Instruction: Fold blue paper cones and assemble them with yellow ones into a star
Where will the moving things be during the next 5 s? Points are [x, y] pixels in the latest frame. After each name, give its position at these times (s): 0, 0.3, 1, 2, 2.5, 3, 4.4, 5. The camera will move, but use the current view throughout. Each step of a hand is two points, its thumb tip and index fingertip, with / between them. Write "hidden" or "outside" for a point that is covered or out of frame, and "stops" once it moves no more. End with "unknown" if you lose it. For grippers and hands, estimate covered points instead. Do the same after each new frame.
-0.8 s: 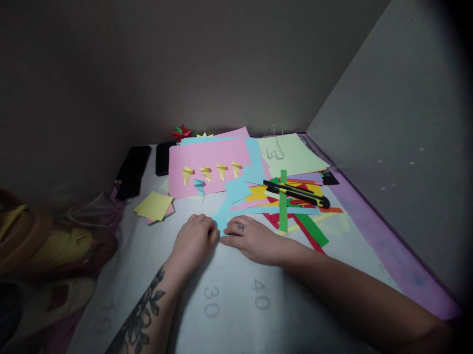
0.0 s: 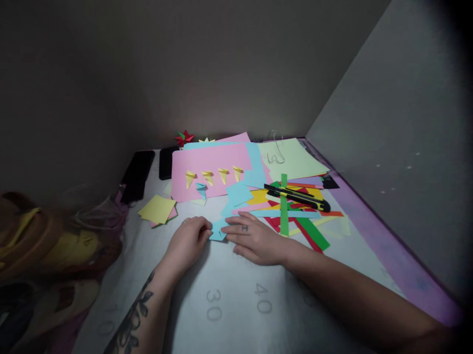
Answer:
small folded blue paper: [218, 232] [232, 239] [224, 227] [226, 229] [226, 229] [226, 229] [216, 232] [217, 233]
left hand: [208, 230]/[210, 232] [217, 225]/[218, 227] [219, 230]/[222, 225] [221, 238]/[221, 245] [222, 236]/[220, 245] [220, 237]/[220, 243] [204, 234]/[208, 230] [204, 228]/[199, 223]
right hand: [234, 249]/[226, 243] [240, 230]/[235, 232] [232, 233]/[222, 232] [233, 227]/[233, 233] [233, 224]/[234, 229] [233, 225]/[235, 229] [235, 244]/[220, 242] [238, 241]/[222, 244]

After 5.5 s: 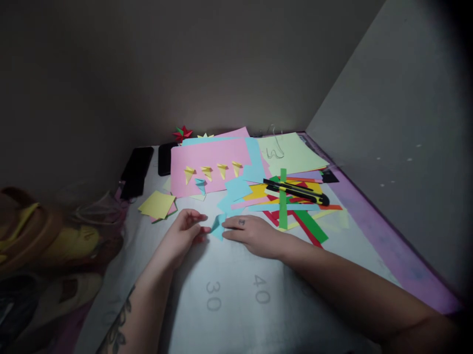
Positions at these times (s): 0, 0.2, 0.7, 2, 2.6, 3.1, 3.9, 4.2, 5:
left hand: [204, 225]/[199, 218] [210, 229]/[206, 216] [211, 235]/[217, 237] [216, 225]/[216, 228] [215, 225]/[217, 228] [215, 224]/[216, 227] [204, 217]/[198, 215] [214, 223]/[208, 209] [212, 224]/[212, 217]
right hand: [238, 235]/[222, 237] [239, 235]/[222, 238] [237, 235]/[222, 238] [240, 236]/[223, 242] [237, 238]/[221, 243] [238, 238]/[223, 243] [237, 241]/[224, 245] [236, 240]/[225, 245] [245, 244]/[229, 247]

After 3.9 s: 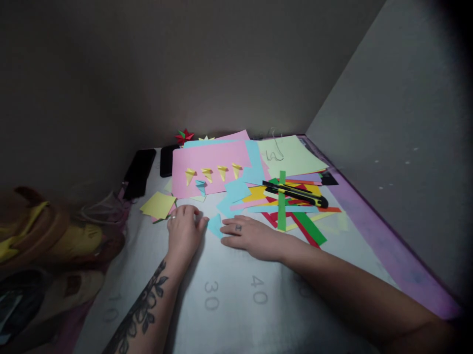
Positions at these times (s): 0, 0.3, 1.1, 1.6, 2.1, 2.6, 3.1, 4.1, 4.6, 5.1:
small folded blue paper: [215, 226] [214, 222] [217, 226] [219, 216] [219, 230] [221, 229] [218, 227] [213, 229] [203, 222] [219, 223]
left hand: [203, 217]/[198, 215] [213, 224]/[207, 210] [211, 224]/[211, 217] [216, 226]/[214, 229] [212, 233]/[217, 233] [214, 230]/[217, 230] [222, 230]/[213, 230] [223, 228]/[223, 229] [208, 219]/[209, 223] [220, 228]/[216, 215]
right hand: [235, 241]/[223, 245] [234, 240]/[223, 245] [242, 244]/[227, 247] [229, 226]/[231, 229] [231, 228]/[227, 227] [233, 230]/[232, 232] [231, 227]/[231, 229] [231, 228]/[229, 230] [235, 223]/[236, 229] [227, 233]/[224, 219]

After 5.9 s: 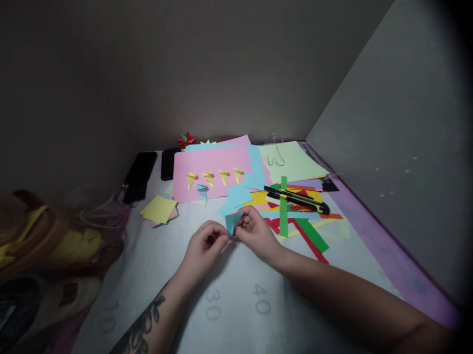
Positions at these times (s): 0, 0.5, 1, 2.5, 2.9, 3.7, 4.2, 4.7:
small folded blue paper: [233, 222] [231, 218] [235, 223] [237, 228] [235, 231] [225, 212] [240, 206] [243, 222]
left hand: [227, 237]/[227, 239] [225, 236]/[230, 233] [226, 234]/[225, 232] [224, 232]/[220, 232] [216, 229]/[214, 228] [212, 221]/[212, 228] [246, 230]/[241, 224] [239, 211]/[239, 218]
right hand: [233, 229]/[237, 218] [229, 230]/[235, 219] [229, 232]/[236, 225] [232, 231]/[243, 206] [235, 225]/[233, 216] [232, 223]/[233, 212] [244, 211]/[251, 218] [250, 218]/[256, 225]

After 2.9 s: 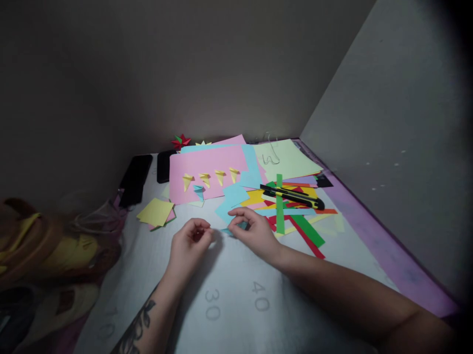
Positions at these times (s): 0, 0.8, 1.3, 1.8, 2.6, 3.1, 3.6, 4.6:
small folded blue paper: [232, 230] [222, 212] [236, 205] [240, 221] [247, 223] [246, 212] [247, 209] [237, 211]
left hand: [213, 230]/[211, 228] [209, 222]/[209, 228] [242, 229]/[237, 223] [235, 210]/[235, 218] [248, 222]/[239, 215] [246, 223]/[245, 220] [244, 218]/[242, 222] [237, 212]/[228, 209]
right hand: [232, 225]/[230, 215] [229, 223]/[229, 212] [240, 210]/[247, 216] [247, 217]/[253, 223] [253, 220]/[248, 225] [253, 215]/[250, 217] [250, 213]/[252, 213] [251, 211]/[257, 207]

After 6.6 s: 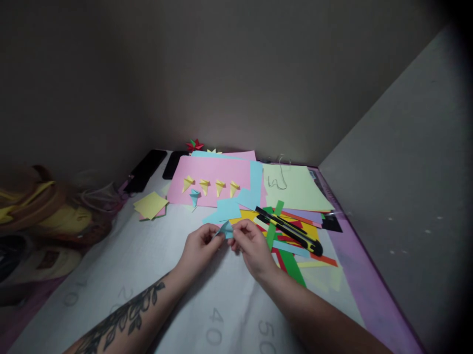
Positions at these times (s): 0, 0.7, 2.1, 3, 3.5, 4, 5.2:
small folded blue paper: [226, 230] [227, 235] [225, 243] [227, 236] [227, 236] [222, 237] [217, 231]
left hand: [223, 236]/[224, 239] [221, 236]/[223, 234] [223, 240]/[225, 240] [221, 236]/[222, 238] [223, 239]/[225, 243] [225, 242]/[223, 234] [212, 226]/[211, 232]
right hand: [233, 229]/[235, 231] [232, 231]/[230, 228] [229, 240]/[228, 246] [229, 243]/[229, 241] [233, 238]/[233, 239] [232, 237]/[235, 238] [235, 229]/[244, 227]

